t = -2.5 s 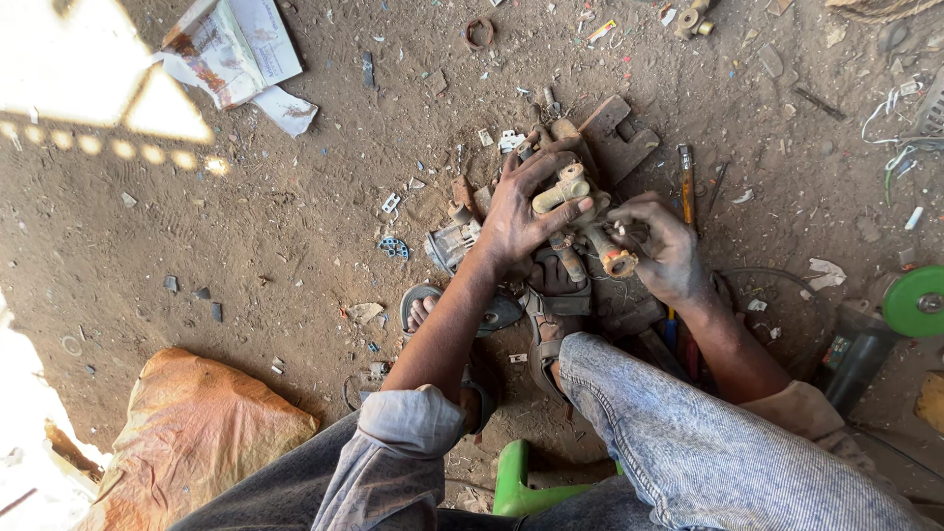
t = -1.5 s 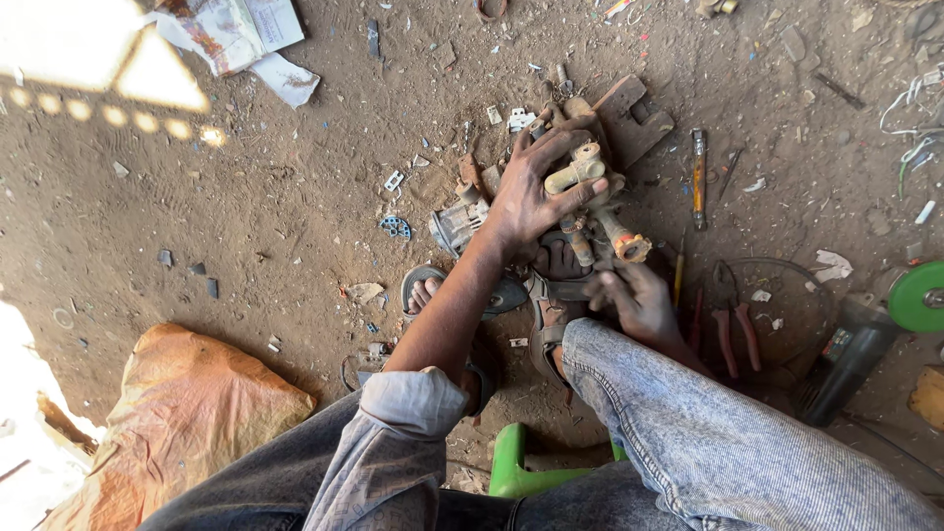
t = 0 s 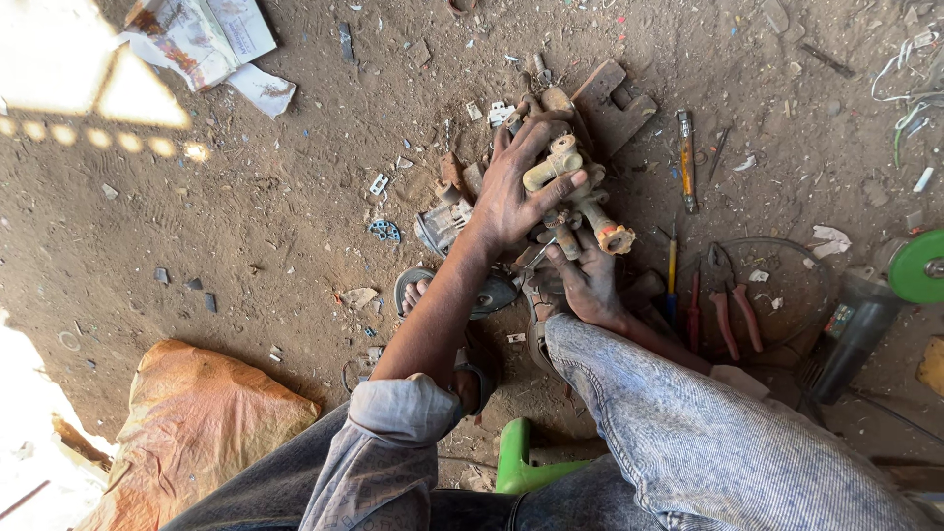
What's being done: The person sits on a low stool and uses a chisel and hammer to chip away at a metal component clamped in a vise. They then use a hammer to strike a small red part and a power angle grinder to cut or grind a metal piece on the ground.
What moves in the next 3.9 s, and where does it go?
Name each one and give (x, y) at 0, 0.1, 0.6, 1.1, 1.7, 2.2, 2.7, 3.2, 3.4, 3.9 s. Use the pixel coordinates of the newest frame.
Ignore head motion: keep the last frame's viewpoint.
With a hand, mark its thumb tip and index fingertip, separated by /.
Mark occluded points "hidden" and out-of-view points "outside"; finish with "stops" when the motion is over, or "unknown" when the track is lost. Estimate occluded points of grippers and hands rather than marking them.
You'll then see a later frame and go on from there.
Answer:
left hand: (585, 180)/(570, 133) (584, 181)/(569, 133) (584, 180)/(570, 128) (590, 186)/(572, 131) (576, 178)/(567, 124) (537, 146)/(567, 121) (587, 178)/(571, 125) (544, 149)/(570, 130) stops
right hand: (550, 249)/(543, 238) (552, 248)/(544, 239) (561, 242)/(549, 224) (573, 235)/(554, 223) (572, 237)/(555, 225) (569, 237)/(559, 248) (576, 228)/(562, 230) (573, 244)/(558, 241) (550, 275)/(540, 274) (579, 248)/(575, 245)

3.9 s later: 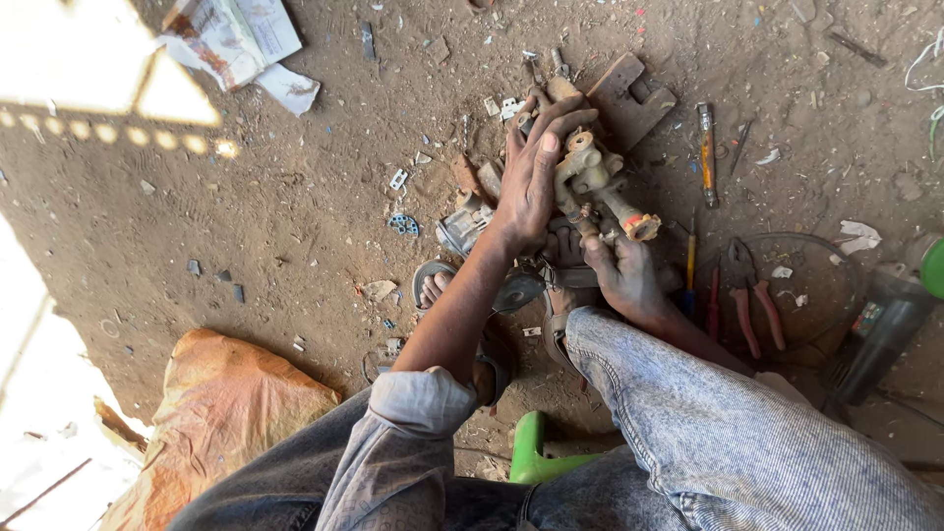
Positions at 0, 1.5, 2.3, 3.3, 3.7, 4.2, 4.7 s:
metal pump assembly with brass pipe fittings: (566, 183) (554, 182) (540, 165) (487, 176) (461, 177) (463, 169) (456, 183)
small steel wrench: hidden hidden hidden hidden (507, 130) (484, 82) (459, 112)
left hand: (554, 136)/(591, 114) (533, 146)/(567, 113) (550, 152)/(547, 93) (463, 153)/(413, 120) (429, 126)/(395, 129) (417, 126)/(414, 96) (411, 118)/(392, 136)
right hand: (591, 242)/(587, 240) (592, 293)/(578, 281) (645, 214)/(652, 183) (580, 141)/(580, 120) (524, 141)/(526, 137) (510, 83)/(522, 82) (488, 106)/(503, 114)

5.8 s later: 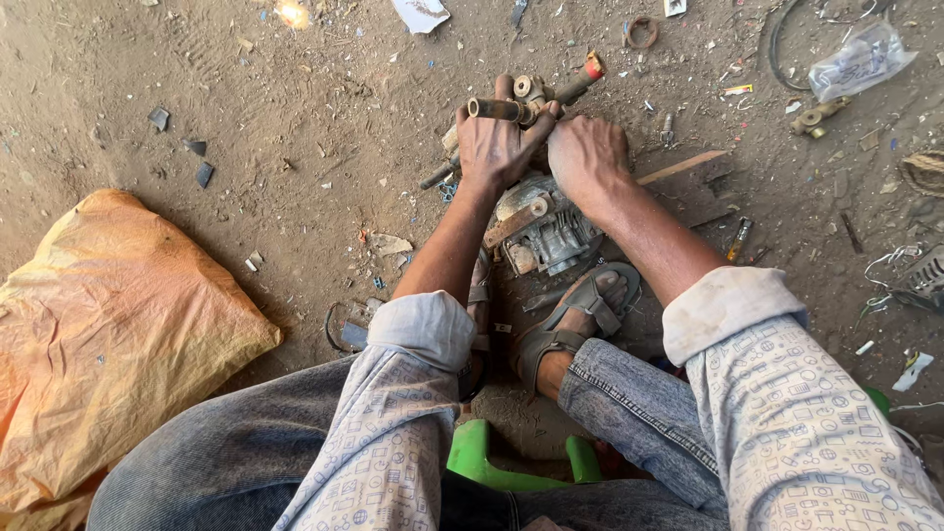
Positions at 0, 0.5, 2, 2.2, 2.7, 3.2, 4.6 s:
metal pump assembly with brass pipe fittings: (537, 184) (536, 188) (542, 181) (536, 183) (538, 189) (539, 185) (540, 207)
left hand: (556, 111)/(527, 102) (558, 111)/(521, 102) (555, 106)/(517, 74) (555, 108)/(517, 76) (556, 117)/(512, 68) (551, 105)/(518, 76) (524, 141)/(494, 102)
right hand: (570, 145)/(577, 154) (572, 144)/(572, 154) (580, 107)/(578, 118) (551, 114)/(556, 127) (566, 128)/(570, 126) (549, 121)/(556, 117) (560, 149)/(568, 155)

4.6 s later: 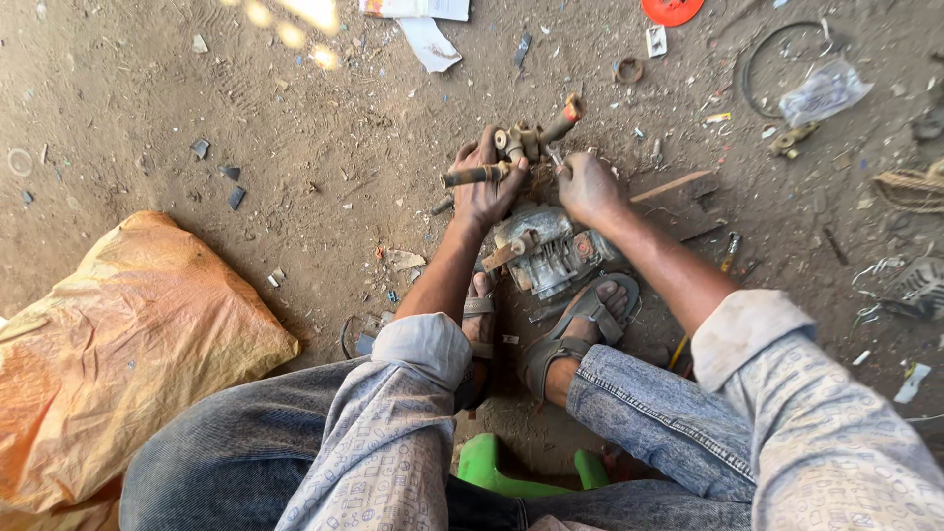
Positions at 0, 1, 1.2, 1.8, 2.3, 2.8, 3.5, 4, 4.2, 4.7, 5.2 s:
left hand: (523, 161)/(497, 127) (517, 178)/(497, 143) (514, 172)/(496, 136) (509, 175)/(489, 143) (507, 179)/(488, 145) (505, 179)/(488, 149) (514, 177)/(489, 143) (511, 179)/(489, 147) (510, 179)/(490, 148) (511, 177)/(489, 146) (513, 170)/(478, 136)
right hand: (556, 171)/(563, 177) (603, 141)/(573, 144) (605, 151)/(585, 142) (537, 178)/(538, 177) (585, 153)/(579, 148) (582, 161)/(583, 152) (558, 174)/(559, 179) (549, 187)/(553, 180) (552, 181)/(556, 166) (547, 179)/(552, 159) (542, 171)/(549, 164)

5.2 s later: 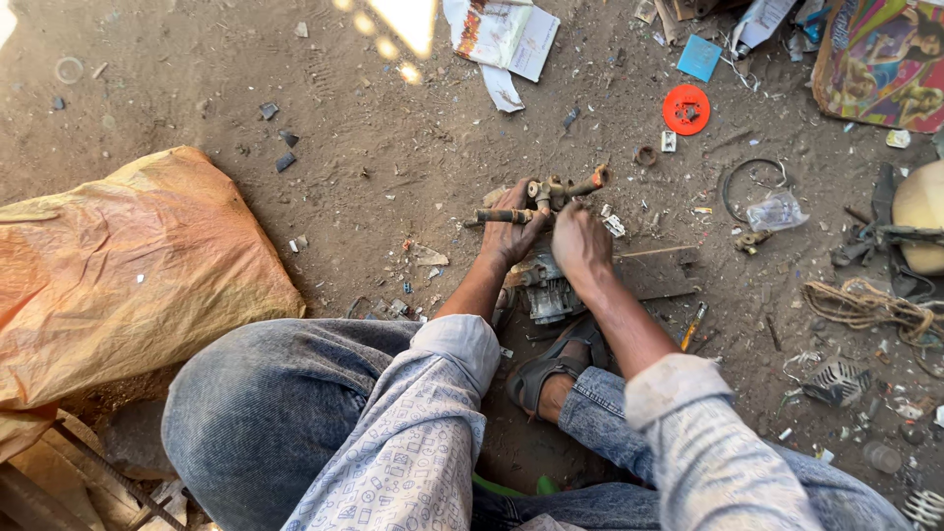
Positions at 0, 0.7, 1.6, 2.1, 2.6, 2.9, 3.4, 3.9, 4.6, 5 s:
right hand: (569, 218)/(574, 215) (627, 209)/(601, 196) (572, 201)/(584, 200) stops

